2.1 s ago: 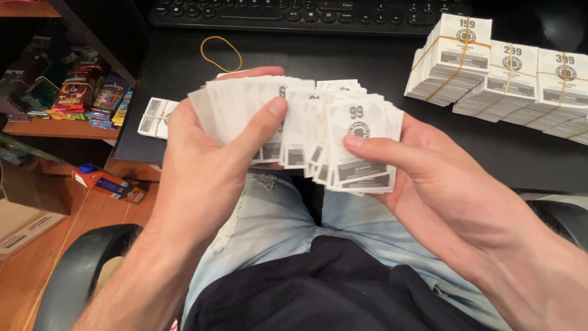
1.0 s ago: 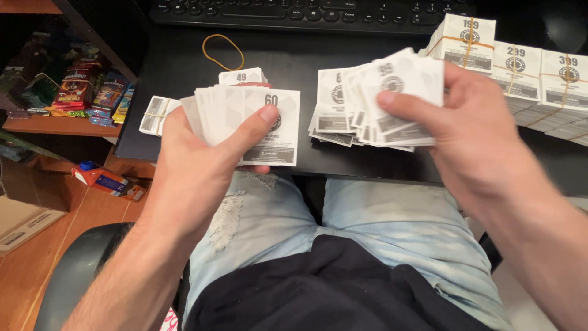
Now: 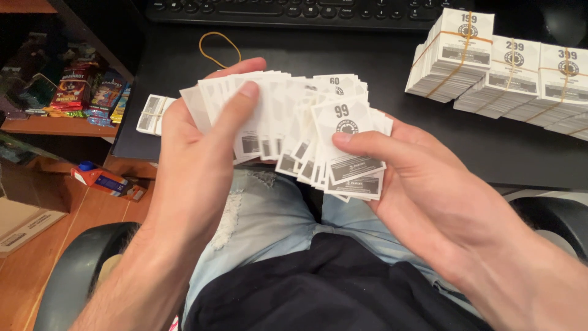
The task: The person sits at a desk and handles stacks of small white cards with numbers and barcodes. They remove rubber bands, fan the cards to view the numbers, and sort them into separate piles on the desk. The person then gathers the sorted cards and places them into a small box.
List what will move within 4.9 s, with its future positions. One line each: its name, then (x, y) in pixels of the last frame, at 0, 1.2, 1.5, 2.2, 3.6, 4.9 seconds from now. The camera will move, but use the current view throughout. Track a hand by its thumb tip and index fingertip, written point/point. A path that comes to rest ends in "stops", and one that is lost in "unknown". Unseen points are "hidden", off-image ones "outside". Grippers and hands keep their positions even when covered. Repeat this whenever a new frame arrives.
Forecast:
stack of cards with number 99 back and red player front: (303, 129) (305, 130) (305, 130) (373, 103) (311, 137) (424, 103)
white card numbered 57: hidden hidden hidden (330, 95) (342, 84) (342, 84)
white card numbered 54: hidden hidden hidden hidden (277, 113) (339, 104)
left hand: (253, 87)/(268, 64) (267, 93)/(267, 68) (277, 96)/(268, 73) (254, 97)/(272, 99) (268, 97)/(270, 65) (262, 22)/(253, 9)
right hand: (331, 140)/(309, 116) (332, 143)/(305, 113) (338, 142)/(312, 117) (372, 96)/(371, 52) (345, 153)/(324, 130) (411, 97)/(425, 92)

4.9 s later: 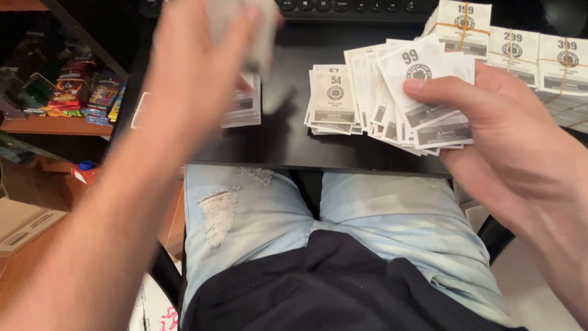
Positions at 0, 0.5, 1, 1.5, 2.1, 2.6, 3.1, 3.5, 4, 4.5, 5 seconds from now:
stack of cards with number 99 back and red player front: (418, 94) (408, 101) (326, 114) (320, 120) (318, 118) (320, 120) (386, 133) (404, 116) (419, 111) (388, 115) (355, 105)
white card numbered 51: hidden hidden hidden hidden (297, 94) (287, 95) (342, 101) (370, 78) (360, 83) (338, 90) (338, 90)
left hand: (251, 13)/(243, 1) outside/(253, 3) (292, 62)/(310, 55) (290, 69)/(291, 46) (275, 64)/(274, 30) (287, 71)/(271, 31) (256, 69)/(249, 43) (271, 89)/(276, 60) (300, 105)/(310, 83) (303, 100)/(321, 83) (304, 68)/(305, 46)
right hand: (405, 88)/(419, 82) (405, 87)/(396, 58) (364, 110)/(325, 85) (350, 130)/(313, 99) (353, 133)/(342, 117) (356, 136)/(337, 115) (382, 129)/(411, 111) (402, 113)/(397, 94) (419, 103)/(421, 84) (394, 106)/(382, 95) (395, 97)/(352, 68)

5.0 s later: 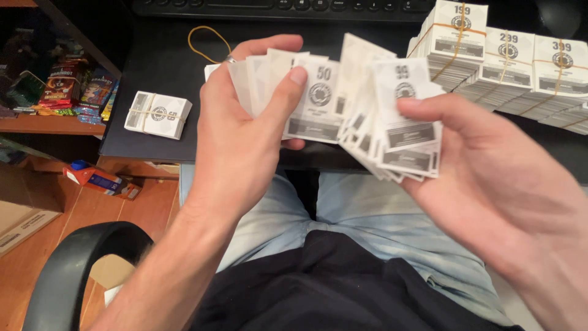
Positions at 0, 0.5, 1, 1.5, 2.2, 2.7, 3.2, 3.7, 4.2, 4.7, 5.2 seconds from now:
stack of cards with number 99 back and red player front: (354, 109) (356, 123) (357, 138) (361, 143) (365, 177) (349, 226) (332, 208) (291, 194) (223, 168) (120, 114) (208, 57)
stack of white cards topped by number 49: (210, 72) (210, 72) (210, 72) (210, 72) (210, 72) (210, 72) (210, 72) (210, 72) (210, 72) (209, 131) (226, 158)
left hand: (302, 70)/(303, 47) (312, 84)/(302, 43) (303, 89)/(282, 39) (310, 94)/(305, 42) (395, 168)/(397, 119) (378, 202)/(377, 178) (347, 191)/(369, 172) (267, 162)/(330, 186) (216, 167)/(251, 173) (156, 117)/(103, 133) (230, 82)/(179, 71)
right hand: (396, 104)/(351, 72) (376, 119)/(343, 93) (376, 138)/(353, 120) (360, 120)/(346, 109) (397, 158)/(327, 136) (330, 288)/(296, 141) (314, 248)/(266, 145) (260, 212)/(236, 133) (212, 136)/(213, 92) (215, 157)/(187, 103) (255, 168)/(219, 152)

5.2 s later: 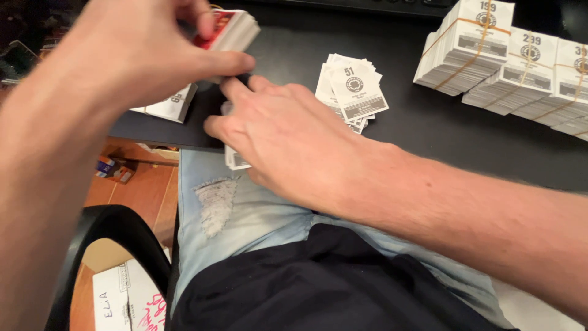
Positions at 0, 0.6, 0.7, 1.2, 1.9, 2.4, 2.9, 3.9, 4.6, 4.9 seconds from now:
stack of cards with number 99 back and red player front: (225, 35) (244, 45) stops
stack of white cards topped by number 49: (239, 143) (269, 146) (295, 131) (343, 123) (322, 106) (318, 94) (313, 100) (287, 104) (301, 100) (302, 99)
white card numbered 44: hidden hidden hidden hidden hidden hidden hidden (355, 71) (346, 63) (342, 60)
left hand: (245, 64)/(193, 48) (256, 42)/(231, 33) (248, 20)/(219, 38) (355, 103)/(378, 96) (341, 84)/(341, 44) (325, 72)/(324, 44) (321, 83)/(311, 45) (295, 90)/(282, 50) (294, 83)/(282, 44) (295, 85)/(283, 40)
right hand: (266, 155)/(230, 136) (263, 193)/(238, 139) (269, 186)/(253, 124) (312, 127)/(317, 56) (361, 94)/(348, 87) (381, 95)/(356, 83) (369, 94)/(344, 78) (392, 72)/(380, 67) (365, 78)/(342, 75) (358, 89)/(334, 85)

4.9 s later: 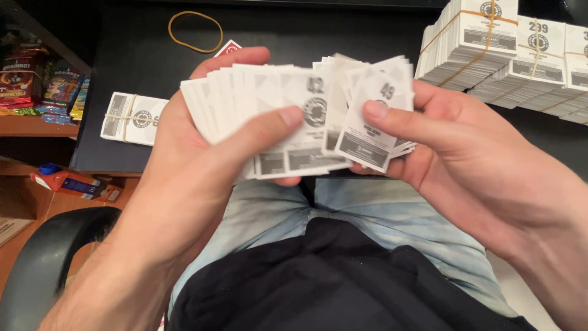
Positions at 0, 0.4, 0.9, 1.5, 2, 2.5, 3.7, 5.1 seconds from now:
stack of white cards topped by number 49: (299, 118) (296, 124) (303, 126) (295, 125) (249, 122) (292, 129) (292, 144) (293, 148)
white card numbered 41: hidden hidden hidden (307, 130) (331, 85) hidden (325, 83) (325, 83)
left hand: (295, 116)/(274, 57) (309, 124)/(277, 68) (298, 124)/(291, 65) (291, 121)/(283, 80) (273, 113)/(270, 89) (275, 127)/(266, 80) (279, 134)/(277, 87) (286, 141)/(274, 85)
right hand: (363, 107)/(333, 100) (349, 128)/(311, 111) (363, 121)/(331, 94) (354, 122)/(336, 100) (381, 82)/(391, 52) (358, 117)/(340, 80) (347, 153)/(331, 118) (350, 146)/(329, 113)

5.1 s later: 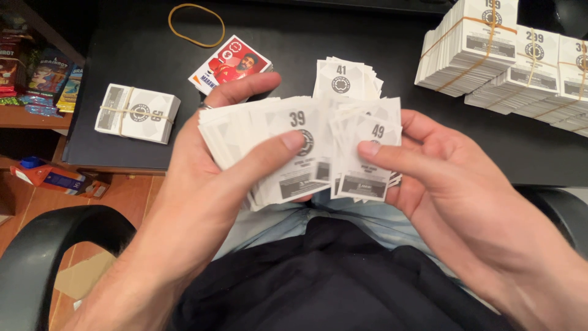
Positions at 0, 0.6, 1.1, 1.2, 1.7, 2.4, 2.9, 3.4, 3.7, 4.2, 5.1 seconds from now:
stack of white cards topped by number 49: (299, 147) (299, 149) (293, 149) (293, 149) (290, 147) (290, 142) (287, 144) (259, 141) (253, 135) (301, 145) (287, 144)
white card numbered 27: hidden hidden hidden hidden hidden (303, 142) (319, 149) (327, 129) (331, 90) (331, 84) (331, 84)
left hand: (294, 140)/(281, 84) (296, 142)/(285, 93) (294, 140)/(277, 86) (293, 145)/(273, 70) (288, 135)/(273, 75) (281, 129)/(265, 82) (292, 137)/(273, 94) (290, 135)/(291, 100) (276, 129)/(274, 97) (260, 127)/(286, 90) (256, 115)/(262, 69)
right hand: (356, 147)/(333, 113) (345, 155)/(332, 114) (346, 153)/(320, 122) (340, 157)/(317, 120) (347, 148)/(316, 119) (356, 143)/(318, 111) (353, 144)/(317, 106) (384, 114)/(373, 82) (369, 76)/(379, 45) (346, 145)/(322, 114) (338, 149)/(304, 121)

